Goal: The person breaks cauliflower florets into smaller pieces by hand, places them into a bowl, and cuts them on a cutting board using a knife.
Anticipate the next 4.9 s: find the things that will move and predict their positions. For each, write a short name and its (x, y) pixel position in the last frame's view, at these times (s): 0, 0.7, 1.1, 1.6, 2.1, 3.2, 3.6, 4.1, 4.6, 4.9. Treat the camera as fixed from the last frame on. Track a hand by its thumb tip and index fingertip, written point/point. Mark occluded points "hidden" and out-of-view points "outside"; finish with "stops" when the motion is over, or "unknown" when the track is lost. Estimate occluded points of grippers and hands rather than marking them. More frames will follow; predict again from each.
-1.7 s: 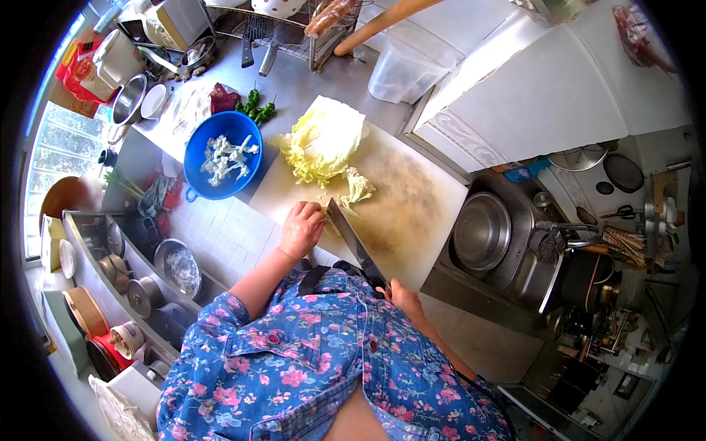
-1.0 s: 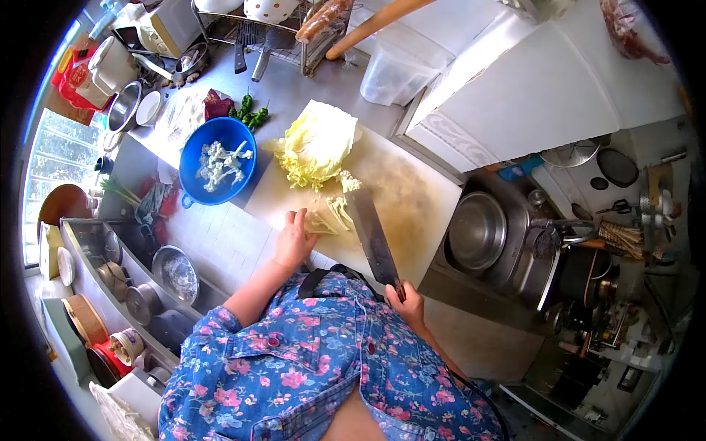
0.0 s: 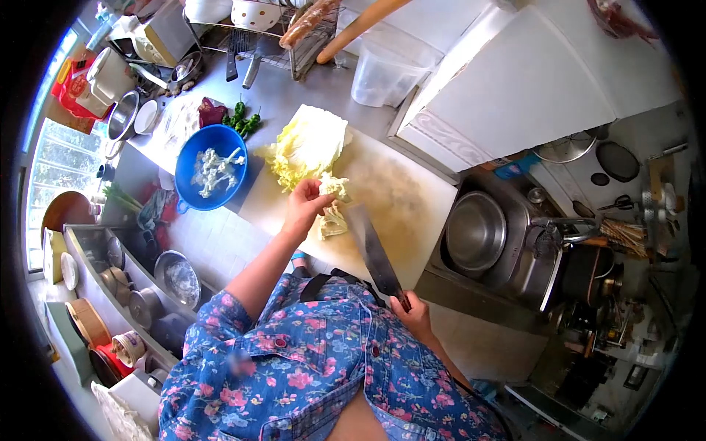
cleaver knife: (373, 251) (355, 239) (355, 243) (349, 244) (352, 248) (350, 251) (351, 256) (349, 254) (348, 243) (352, 253)
cauliflower floret: (332, 187) (305, 206) (306, 209) (308, 211) hidden (309, 212) (309, 221) stops
sliced cauliflower stems: (332, 224) (347, 201) stops
left hand: (331, 196)/(324, 188) (300, 223)/(293, 201) (301, 226)/(295, 207) (307, 220)/(303, 208) unknown
right hand: (392, 300)/(398, 299) (376, 283)/(388, 290) (374, 288)/(385, 293) (374, 288)/(385, 286) (370, 287)/(383, 287) (375, 295)/(386, 295) (377, 300)/(386, 297) (375, 297)/(385, 295) (368, 285)/(382, 290) (376, 298)/(388, 297)

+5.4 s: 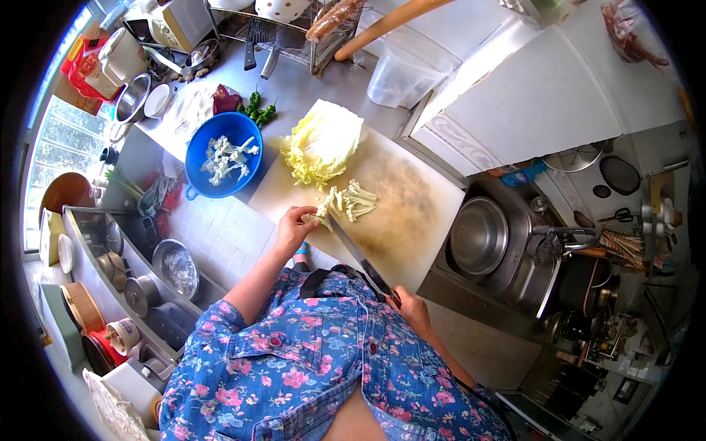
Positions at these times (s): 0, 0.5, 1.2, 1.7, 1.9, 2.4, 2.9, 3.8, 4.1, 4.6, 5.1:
left hand: (317, 224)/(315, 211) (314, 223)/(312, 207) (315, 213)/(329, 201) (321, 229)/(321, 225) stops

